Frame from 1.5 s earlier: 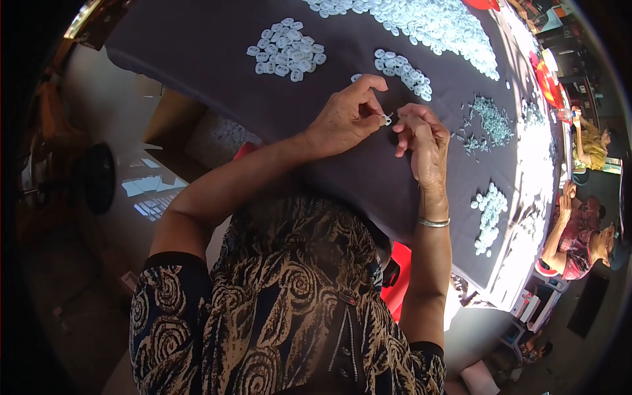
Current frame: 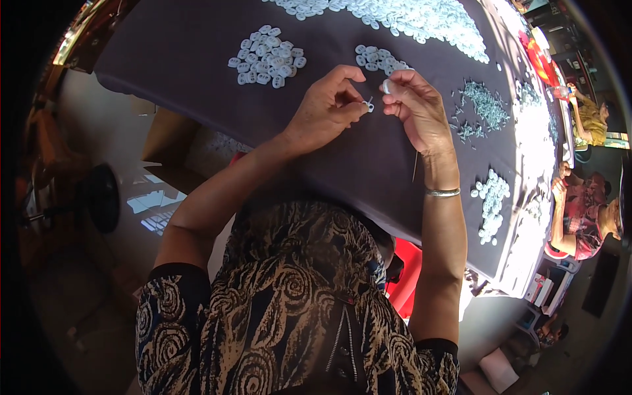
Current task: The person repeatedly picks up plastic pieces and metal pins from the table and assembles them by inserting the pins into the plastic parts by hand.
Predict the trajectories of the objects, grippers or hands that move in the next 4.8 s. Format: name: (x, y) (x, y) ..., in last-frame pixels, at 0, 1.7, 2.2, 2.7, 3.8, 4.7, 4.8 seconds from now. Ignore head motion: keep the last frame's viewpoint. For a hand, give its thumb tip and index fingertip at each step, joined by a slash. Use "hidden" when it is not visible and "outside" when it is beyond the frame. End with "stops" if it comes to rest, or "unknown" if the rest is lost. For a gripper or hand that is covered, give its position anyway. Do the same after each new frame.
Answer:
small white plastic plate: (369, 107) (374, 120) (373, 120) (372, 120) (377, 125) hidden hidden
white oval plastic cover: (386, 87) (379, 105) (378, 106) (372, 113) (378, 119) hidden hidden
left hand: (365, 107)/(365, 81) (370, 120)/(374, 93) unknown
right hand: (390, 84)/(389, 80) (383, 101)/(381, 97) (381, 103)/(380, 98) (375, 110)/(374, 109) (372, 128)/(377, 112) (362, 132)/(375, 131) (362, 131)/(375, 131)

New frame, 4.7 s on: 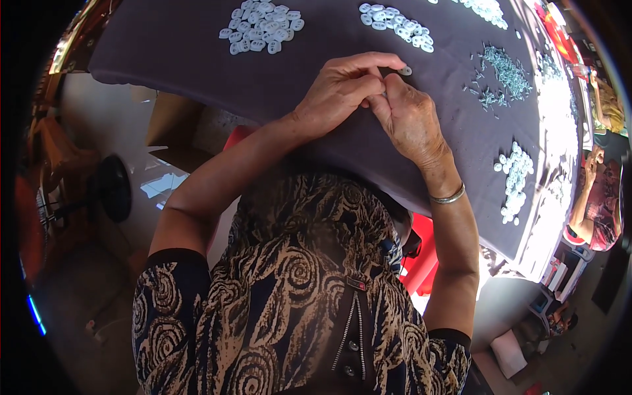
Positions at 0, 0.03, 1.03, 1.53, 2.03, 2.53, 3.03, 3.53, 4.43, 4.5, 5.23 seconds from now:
white oval plastic cover: (406, 70) (406, 70) (406, 70) (406, 70) (403, 70) (408, 88) stops
bunch of white plastic pieces: (420, 37) (420, 37) (420, 37) (420, 37) (420, 37) (420, 37) (419, 36) (402, 67) (415, 73) stops
left hand: (379, 87)/(401, 68) (379, 86)/(401, 68) (385, 84)/(407, 73) (325, 39)/(329, 35) (290, 22)/(291, 17) (374, 81)/(382, 74) (379, 81)/(383, 75) (378, 80)/(383, 74) (373, 74)/(381, 66) (372, 74)/(381, 66) (375, 67)/(384, 58)
right hand: (372, 95)/(387, 95) (373, 95)/(387, 95) (372, 97)/(392, 99) (408, 78)/(425, 87) (401, 79)/(408, 70) (426, 102)/(430, 93) (425, 41)/(431, 29) (402, 68)/(407, 60) (429, 66)/(430, 59) (430, 65)/(430, 59) (401, 76)/(400, 68)

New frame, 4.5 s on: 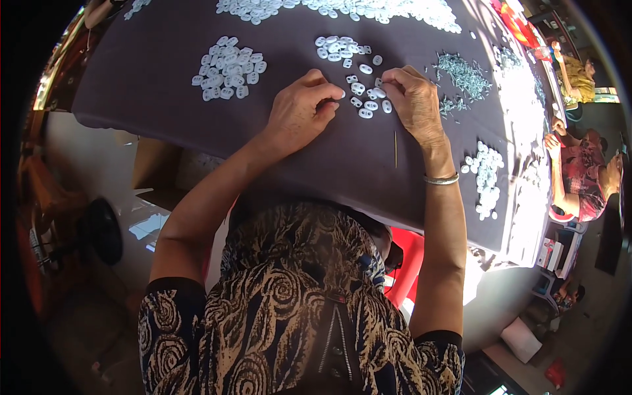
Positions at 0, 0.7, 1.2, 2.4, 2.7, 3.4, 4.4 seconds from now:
small white plastic plate: (341, 94) (340, 94) (357, 97) (351, 107) (351, 111) stops
small metal pin: hidden hidden hidden (422, 102) (416, 99) (361, 108) (355, 110)
left hand: (332, 104)/(339, 95) (334, 98)/(340, 89) (357, 103)/(358, 71) (345, 108)/(348, 83) (351, 115)/(353, 88) (353, 115)/(357, 87) (351, 113)/(351, 85)
right hand: (386, 85)/(386, 80) (360, 102)/(357, 95) (367, 96)/(366, 93) (427, 102)/(432, 103) (418, 98)/(423, 100) (366, 101)/(361, 97) (360, 101)/(358, 105)

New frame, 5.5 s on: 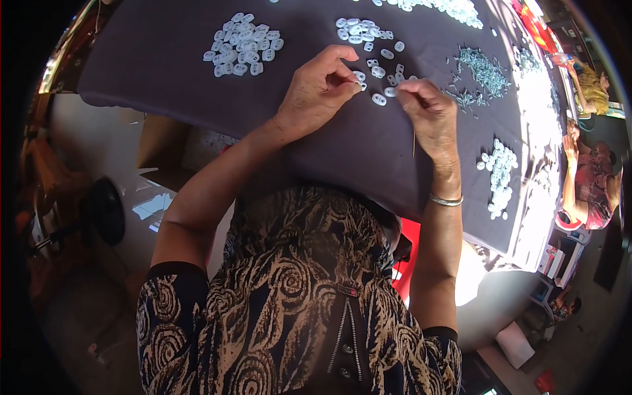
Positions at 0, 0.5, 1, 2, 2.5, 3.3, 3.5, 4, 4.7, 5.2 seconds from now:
small white plastic plate: (361, 86) (366, 90) (374, 106) (373, 110) (375, 110) (376, 110) (375, 109) (374, 104) (375, 106) hidden
small metal pin: (358, 82) (364, 86) (374, 101) (374, 106) (374, 105) hidden hidden hidden hidden hidden
left hand: (357, 87)/(358, 58) (359, 90)/(363, 65) (368, 105)/(374, 77) (370, 110)/(378, 78) (368, 109)/(377, 78) (369, 110)/(379, 79) (369, 108)/(378, 79) (368, 104)/(376, 74) (370, 97)/(379, 79) (370, 103)/(383, 83)
right hand: (405, 90)/(403, 86) (379, 107)/(383, 98) (394, 92)/(389, 89) (388, 95)/(385, 89) (388, 93)/(383, 89) (385, 96)/(380, 89) (383, 97)/(378, 90) (372, 112)/(376, 96) (370, 113)/(373, 93) (357, 117)/(377, 105)

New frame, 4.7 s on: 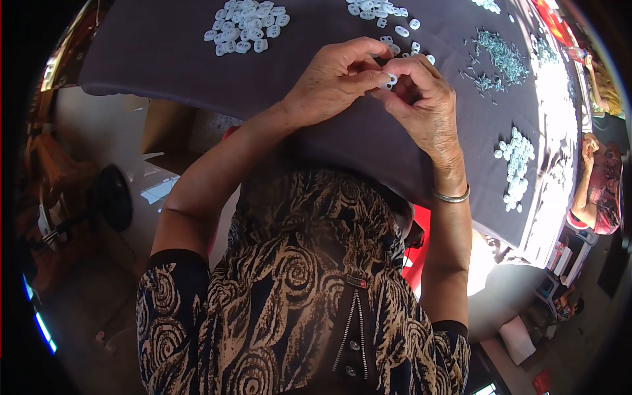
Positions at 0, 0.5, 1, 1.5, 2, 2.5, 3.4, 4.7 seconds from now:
white oval plastic cover: (391, 80) (388, 89) (382, 92) (369, 87) hidden hidden hidden hidden
small white plastic plate: hidden hidden hidden hidden (408, 59) (408, 59) (410, 54) (381, 81)
left hand: (385, 75)/(394, 57) (384, 82)/(398, 62) (382, 84)/(402, 67) (368, 78)/(392, 64) (273, 9)/(276, 6) (359, 35)/(356, 44) (385, 72)/(386, 28) (376, 79)/(388, 52)
right hand: (383, 93)/(387, 71) (370, 97)/(392, 84) (359, 99)/(385, 95) (354, 90)/(376, 86) (482, 59)/(466, 79) (417, 52)/(414, 48) (417, 55)/(415, 55) (400, 84)/(399, 85)

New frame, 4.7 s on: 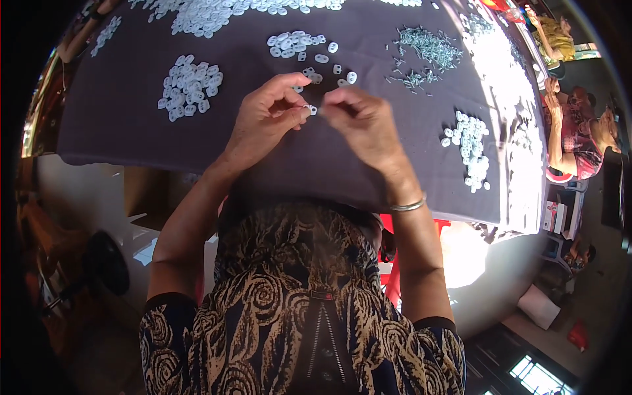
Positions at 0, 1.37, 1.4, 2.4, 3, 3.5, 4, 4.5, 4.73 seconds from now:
small white plastic plate: (312, 111) (323, 109) (323, 107) (323, 110) (320, 110) (317, 109) (299, 94) (304, 97) (311, 103)
small metal pin: (321, 111) (332, 91) (332, 89) (319, 105) (315, 106) (314, 105) (312, 102) (310, 98) (309, 97)
left hand: (306, 111)/(311, 83) (317, 110)/(318, 82) (317, 110)/(319, 81) (316, 111)/(315, 80) (316, 109)/(312, 94) (309, 111)/(304, 78) (294, 96)/(286, 66) (298, 99)/(292, 70) (305, 105)/(300, 75)
right hand: (329, 109)/(328, 110) (336, 87)/(334, 85) (336, 86)/(333, 84) (321, 96)/(320, 98) (316, 98)/(316, 101) (319, 93)/(314, 95) (366, 73)/(364, 73) (343, 93)/(340, 84) (339, 100)/(339, 91)

